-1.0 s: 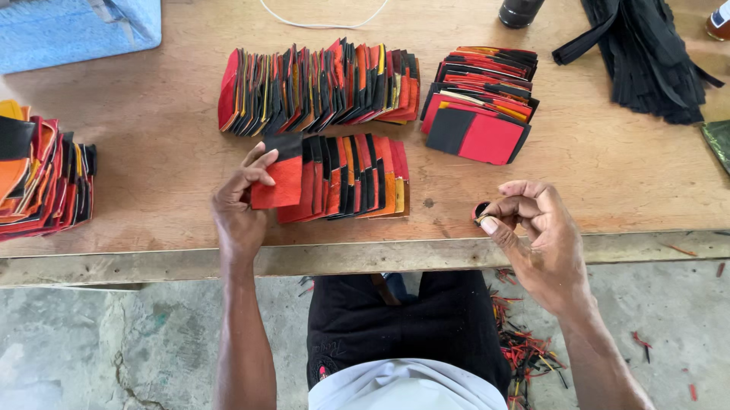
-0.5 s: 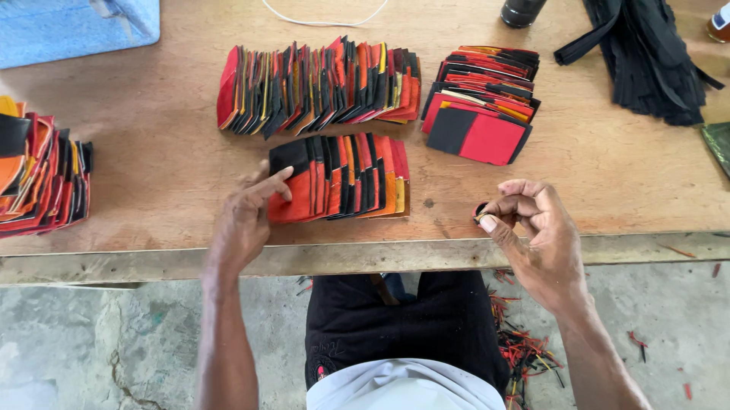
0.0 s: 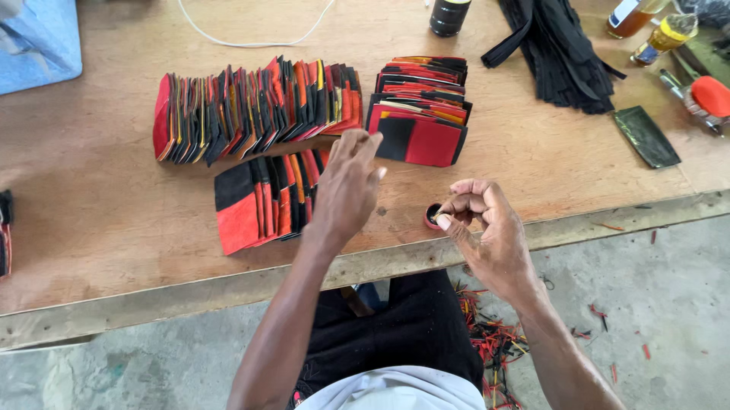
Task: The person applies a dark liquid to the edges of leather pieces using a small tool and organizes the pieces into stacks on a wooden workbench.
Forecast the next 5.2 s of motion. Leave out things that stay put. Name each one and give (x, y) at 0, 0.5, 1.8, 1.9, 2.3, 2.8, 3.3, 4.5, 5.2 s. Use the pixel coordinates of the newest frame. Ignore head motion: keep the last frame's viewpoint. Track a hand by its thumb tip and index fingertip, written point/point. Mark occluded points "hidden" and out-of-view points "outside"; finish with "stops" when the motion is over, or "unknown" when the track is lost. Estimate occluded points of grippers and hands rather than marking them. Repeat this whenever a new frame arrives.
crimson and black leather piece: (415, 140) (420, 142) (390, 233) (389, 231) (382, 212) (373, 189) (362, 189) (218, 201) (230, 210)
small dye applicator tool: (436, 216) (451, 211) (420, 182) (418, 184) (410, 197) (402, 215) (400, 245) (453, 208) (453, 205)
left hand: (386, 170)/(377, 133) (386, 153)/(372, 146) (391, 222)/(384, 185) (391, 218)/(382, 182) (384, 200)/(371, 165) (370, 176)/(353, 145) (358, 173)/(349, 144) (203, 223)/(192, 216) (213, 259)/(225, 230)
right hand: (441, 218)/(455, 192) (456, 215)/(471, 188) (423, 184)/(439, 155) (422, 186)/(436, 157) (414, 197)/(428, 168) (406, 216)/(419, 184) (404, 248)/(416, 215) (459, 211)/(479, 182) (460, 209)/(478, 182)

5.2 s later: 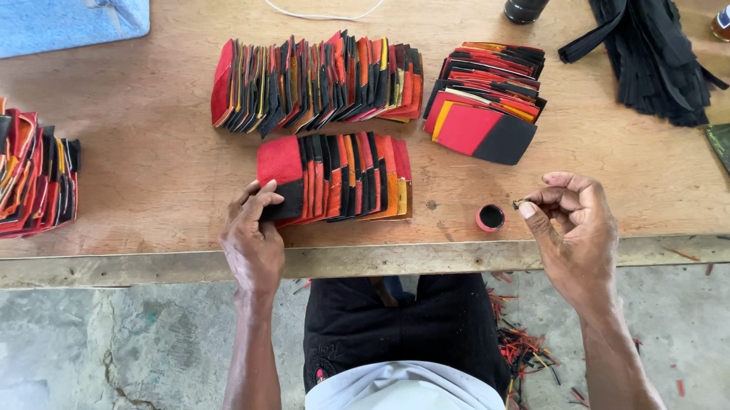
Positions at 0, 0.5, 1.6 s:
small dye applicator tool: (518, 203) (517, 206) (533, 207)
left hand: (262, 224)/(278, 197) (493, 118)/(505, 76) (520, 80)/(517, 68)

